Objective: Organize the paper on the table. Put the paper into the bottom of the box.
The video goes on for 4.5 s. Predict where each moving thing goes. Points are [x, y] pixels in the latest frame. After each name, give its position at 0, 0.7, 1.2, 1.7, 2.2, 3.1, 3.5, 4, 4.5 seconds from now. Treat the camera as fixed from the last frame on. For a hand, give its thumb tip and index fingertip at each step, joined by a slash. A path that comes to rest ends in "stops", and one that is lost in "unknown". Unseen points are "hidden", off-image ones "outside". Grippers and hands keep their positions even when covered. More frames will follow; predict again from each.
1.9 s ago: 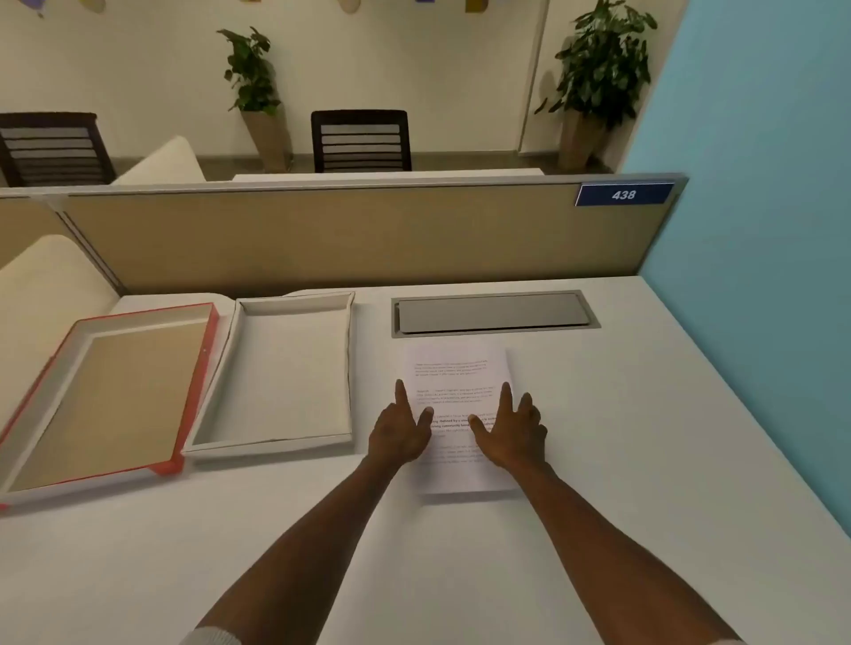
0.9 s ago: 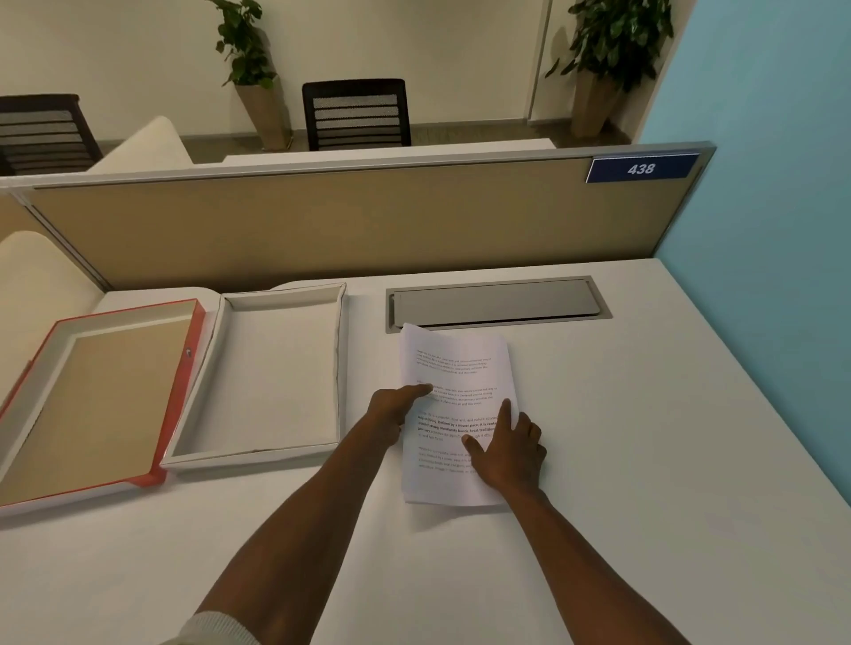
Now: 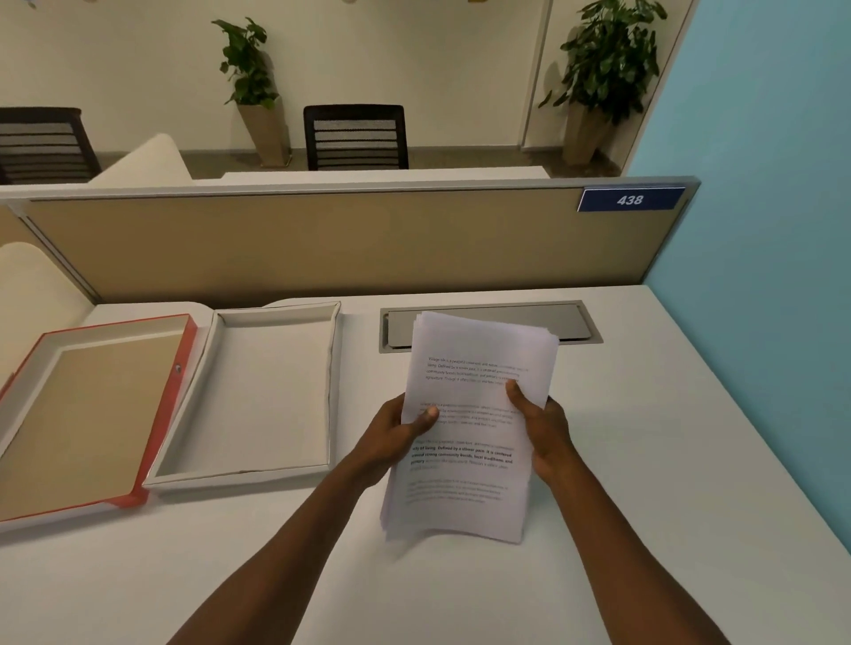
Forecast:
stack of printed white paper: [471, 426] [477, 396] [476, 397] [478, 398] [476, 399] [466, 399] [464, 396] [416, 376] [272, 403]
left hand: [441, 409]/[442, 400] [446, 391]/[409, 348] [411, 337]/[395, 326] [412, 321]/[417, 331] [441, 392]/[411, 348] [429, 396]/[404, 367] [411, 410]/[406, 386] [351, 376]/[342, 361] [226, 383]/[218, 384]
right hand: [508, 382]/[508, 385] [546, 378]/[546, 362] [553, 339]/[541, 351] [562, 338]/[544, 359] [511, 400]/[538, 370] [498, 414]/[510, 387] [501, 431]/[513, 400] [450, 393]/[464, 365] [314, 381]/[329, 372]

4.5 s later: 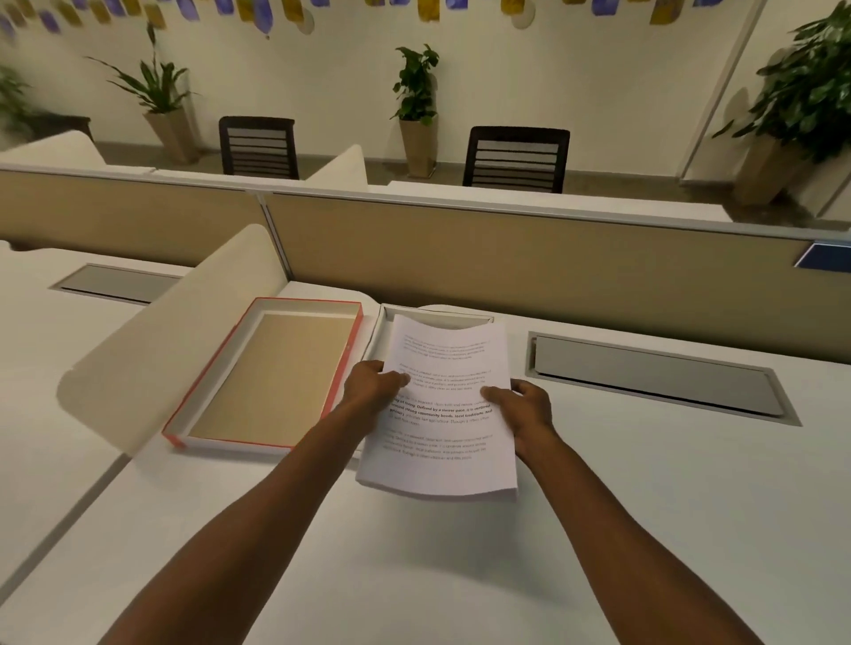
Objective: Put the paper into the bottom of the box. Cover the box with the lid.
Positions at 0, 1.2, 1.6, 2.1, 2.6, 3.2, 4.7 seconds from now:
stack of printed white paper: [443, 403] [418, 379] [415, 380] [416, 382] [408, 378] stops
orange-edged box lid: [273, 372] [273, 372] [273, 372] [273, 372] [273, 372] [285, 377] [370, 356]
left hand: [407, 375]/[397, 373] [399, 355]/[379, 346] [397, 378]/[378, 352] [395, 383]/[381, 353] [285, 368]/[277, 349] [215, 388]/[199, 386] [316, 366]/[317, 370]
right hand: [482, 393]/[493, 387] [445, 387]/[464, 379] [440, 389]/[468, 367] [438, 400]/[452, 377] [359, 396]/[370, 376] [317, 421]/[326, 396] [355, 311]/[386, 299]

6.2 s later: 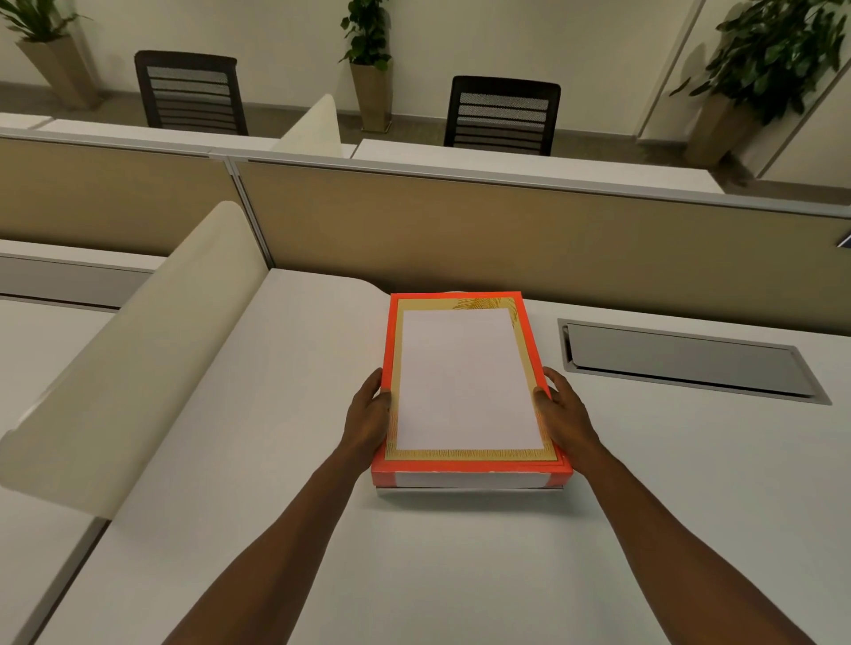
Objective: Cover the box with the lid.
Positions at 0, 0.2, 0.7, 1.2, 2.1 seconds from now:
orange-edged box lid: [467, 383] [466, 385] [465, 391] [463, 396] [463, 400]
left hand: [389, 384]/[394, 371] [388, 385]/[390, 370] [393, 399]/[391, 381] [391, 418]/[388, 403] [400, 427]/[390, 396]
right hand: [537, 387]/[539, 370] [536, 392]/[539, 374] [539, 411]/[546, 400] [539, 449]/[555, 422] [520, 460]/[540, 428]

